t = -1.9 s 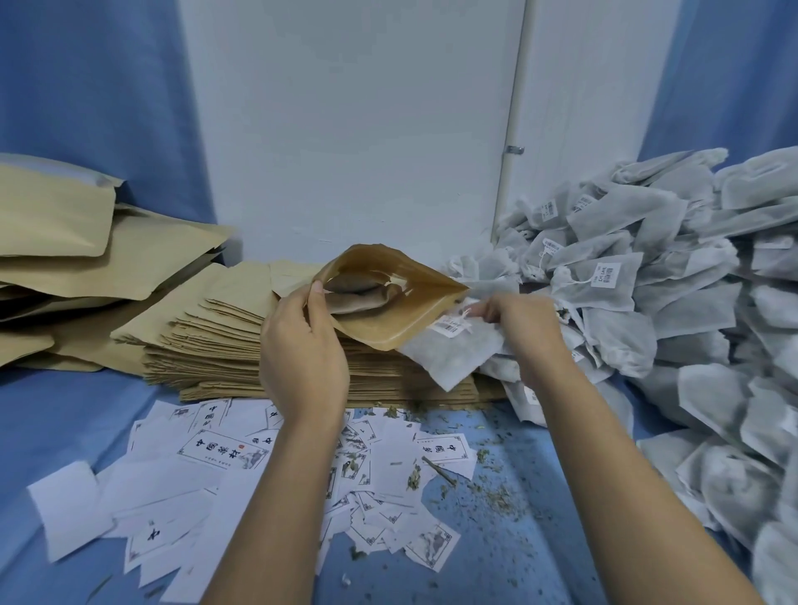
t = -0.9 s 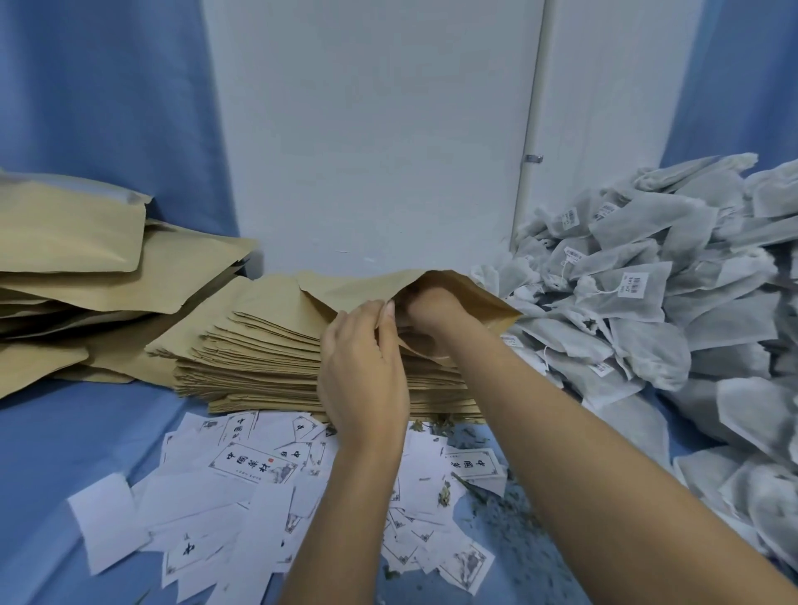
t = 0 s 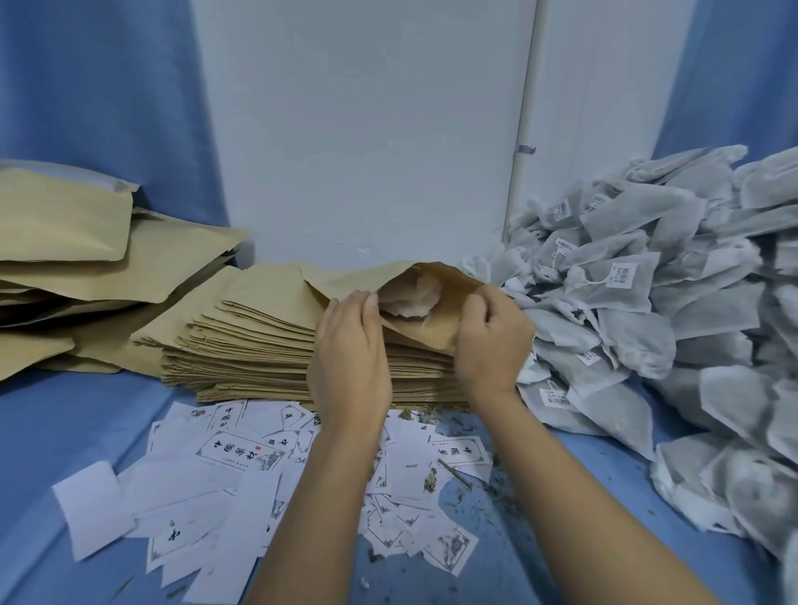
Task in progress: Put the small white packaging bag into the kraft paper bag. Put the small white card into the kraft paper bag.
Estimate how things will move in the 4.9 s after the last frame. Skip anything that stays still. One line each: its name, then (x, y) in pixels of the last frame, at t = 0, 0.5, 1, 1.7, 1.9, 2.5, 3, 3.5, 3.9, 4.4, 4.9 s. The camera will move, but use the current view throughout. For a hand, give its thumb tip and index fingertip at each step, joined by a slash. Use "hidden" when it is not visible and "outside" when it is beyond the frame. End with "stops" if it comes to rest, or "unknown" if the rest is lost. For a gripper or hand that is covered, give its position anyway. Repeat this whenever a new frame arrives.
kraft paper bag: (399, 299) (406, 300) (406, 299) (388, 290) (389, 290) (392, 283) (397, 291) (404, 300) (404, 302) (381, 298) (389, 287)
small white sachet: (531, 364) (505, 337) (518, 316) (466, 334) (430, 313) (406, 303) (384, 294) (391, 300) (388, 299) hidden hidden
small white printed card: hidden hidden hidden hidden hidden hidden hidden (354, 428) (355, 417) (409, 294) (382, 304)
left hand: (362, 295)/(373, 297) (345, 290)/(364, 309) (344, 291)/(364, 311) (354, 293)/(368, 318) (360, 293)/(371, 315) (370, 291)/(380, 308) (351, 287)/(352, 281) (342, 286)/(351, 285) (344, 288)/(352, 289) (344, 292)/(354, 290) (349, 289)/(358, 285)
right hand: (477, 300)/(472, 323) (519, 346)/(507, 344) (528, 323)/(539, 315) (470, 329)/(442, 298) (445, 314)/(435, 279) (409, 286)/(409, 298) (395, 327)/(385, 350) (336, 453)/(367, 441) (356, 416)/(359, 409) (441, 274)/(434, 272) (402, 306)/(397, 312)

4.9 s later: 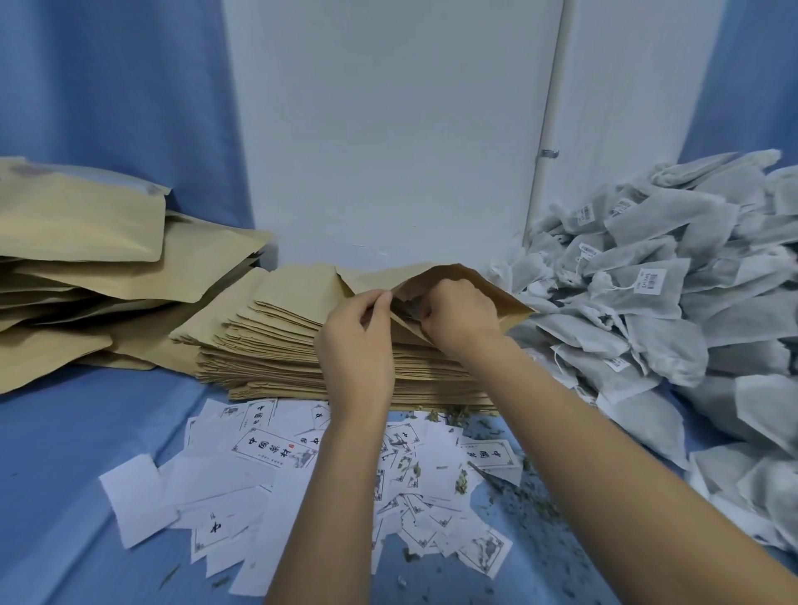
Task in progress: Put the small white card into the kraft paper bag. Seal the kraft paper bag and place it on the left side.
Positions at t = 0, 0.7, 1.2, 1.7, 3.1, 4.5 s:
kraft paper bag: (421, 289) (425, 299) (428, 299) (430, 303) (403, 303) (333, 303)
left hand: (382, 291)/(391, 287) (412, 332)/(411, 341) (407, 328)/(408, 343) (390, 322)/(382, 334) (387, 323)/(390, 338) (389, 344)/(393, 361)
right hand: (429, 309)/(423, 314) (415, 327)/(416, 346) (425, 327)/(435, 342) (431, 327)/(441, 342) (416, 331)/(425, 342) (401, 349)/(403, 362)

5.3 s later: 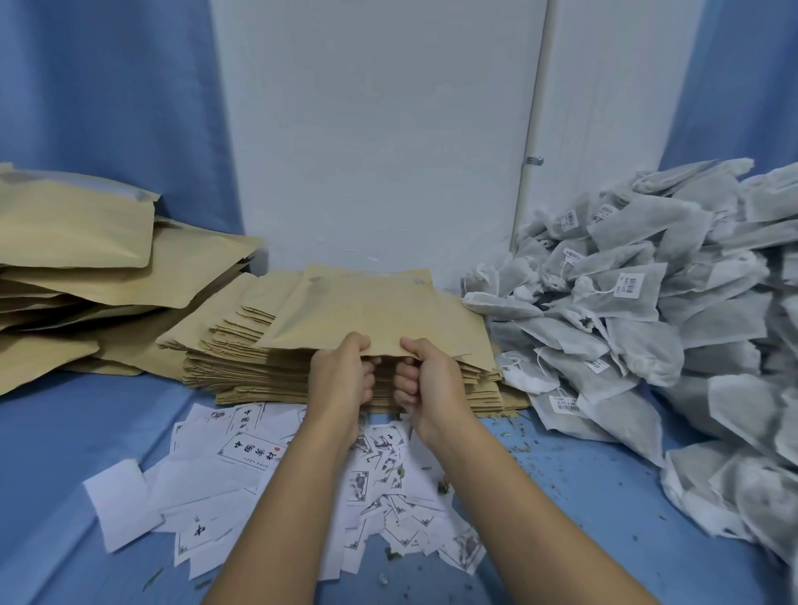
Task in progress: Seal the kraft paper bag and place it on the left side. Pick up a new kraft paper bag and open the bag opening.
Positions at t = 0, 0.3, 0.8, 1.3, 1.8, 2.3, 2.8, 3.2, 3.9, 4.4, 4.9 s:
kraft paper bag: (362, 312) (387, 313) (394, 315) (387, 313) (323, 294) (146, 185) (130, 214) (121, 212) (182, 241) stops
kraft paper bag: (465, 331) (465, 331) (465, 331) (465, 331) (465, 331) (465, 331) (465, 331) (465, 331) (465, 331) (389, 323) (329, 241)
left hand: (368, 339)/(376, 357) (374, 337)/(376, 360) (344, 344)/(337, 352) (315, 322)/(329, 332) (308, 328)/(297, 303) (109, 208)/(120, 210) (88, 245)/(101, 248) (87, 244)/(93, 241) (267, 285)/(275, 278) (256, 306)/(286, 306) (284, 297)/(294, 229)
right hand: (398, 345)/(406, 357) (397, 343)/(399, 357) (410, 350)/(409, 354) (399, 349)/(401, 353) (383, 340)/(385, 335) (198, 236)/(199, 230) (169, 263)/(188, 272) (176, 262)/(179, 262) (293, 322)/(319, 324) (330, 323)/(324, 315) (366, 346)/(338, 313)

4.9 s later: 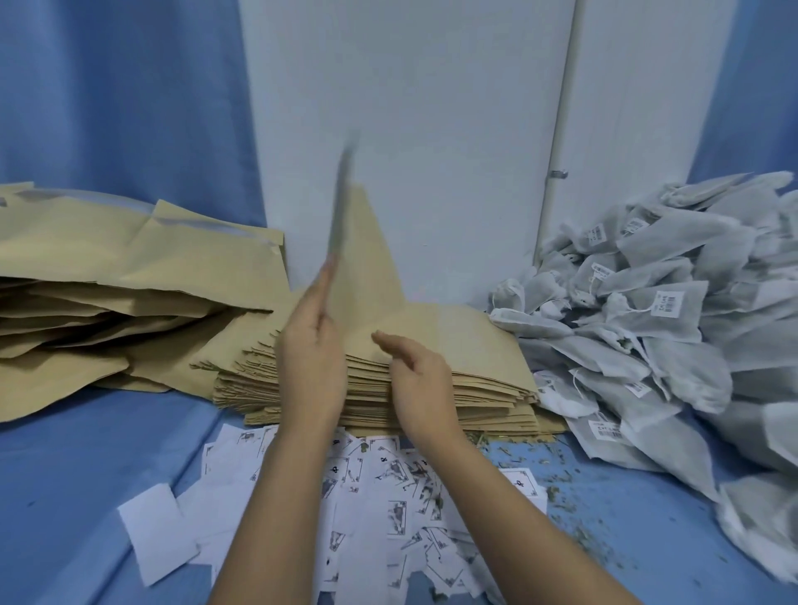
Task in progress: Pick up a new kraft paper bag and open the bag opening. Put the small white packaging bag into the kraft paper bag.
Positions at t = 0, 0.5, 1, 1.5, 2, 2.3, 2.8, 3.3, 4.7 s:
kraft paper bag: (353, 256) (395, 328) (395, 327) (396, 328) (397, 306) (407, 315) (440, 270) (372, 311) (418, 318)
left hand: (319, 319)/(332, 250) (418, 366)/(431, 353) (414, 369)/(424, 354) (410, 369)/(418, 355) (400, 352)/(403, 343) (380, 380)/(400, 346) (397, 326)/(407, 330) (360, 376)/(368, 357) (383, 319)/(380, 304)
right hand: (398, 367)/(370, 333) (425, 373)/(432, 356) (416, 379)/(426, 363) (423, 380)/(438, 376) (423, 383)/(440, 378) (442, 361)/(430, 346) (408, 347)/(401, 297) (457, 364)/(424, 301) (528, 308)/(491, 297)

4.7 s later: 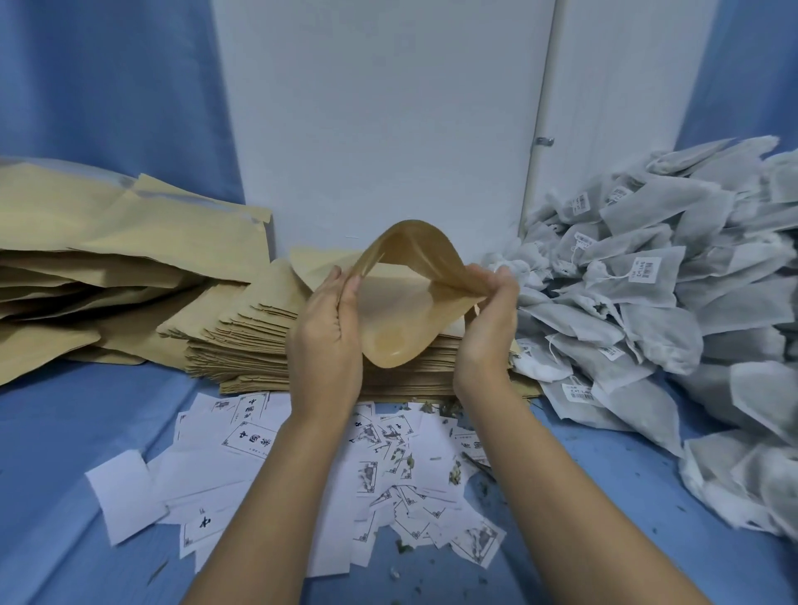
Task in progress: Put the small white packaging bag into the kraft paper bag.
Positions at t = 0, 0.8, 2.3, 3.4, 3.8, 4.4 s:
kraft paper bag: (399, 289) (467, 261) (414, 296) (470, 279) stops
small white sachet: hidden (590, 328) (495, 282) (455, 299) stops
left hand: (352, 282)/(351, 268) (398, 267)/(401, 282) (408, 284)/(410, 275) (432, 276)/(438, 288) (419, 275)/(426, 284) (411, 272)/(416, 275)
right hand: (501, 271)/(466, 261) (558, 352)/(571, 326) (525, 273)/(523, 248) (483, 306)/(457, 272) (536, 296)/(542, 324) (564, 369)/(550, 377)

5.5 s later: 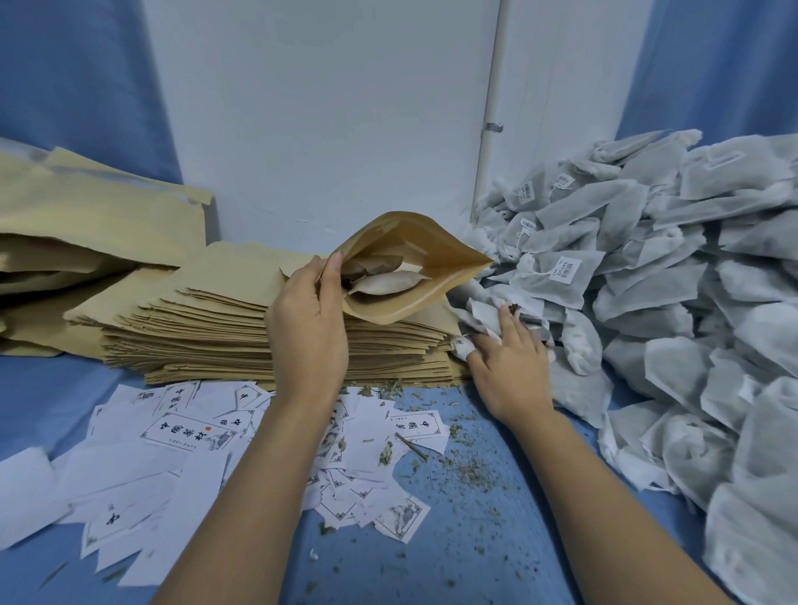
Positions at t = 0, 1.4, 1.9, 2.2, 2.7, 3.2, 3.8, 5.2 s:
kraft paper bag: (397, 266) hidden (366, 265) (369, 262) (387, 267) (389, 268) (390, 272) (363, 270)
small white sachet: (494, 318) hidden (372, 306) (367, 297) (385, 279) (385, 279) (392, 281) hidden
small white sachet: hidden hidden hidden hidden (463, 327) (471, 319) (411, 327) (396, 292)
right hand: (473, 342)/(470, 332) (378, 268)/(371, 265) (383, 273)/(378, 279) (387, 261)/(391, 282) (454, 345)/(450, 313) (485, 333)/(482, 338) (462, 302)/(452, 316) (440, 282)/(429, 283)

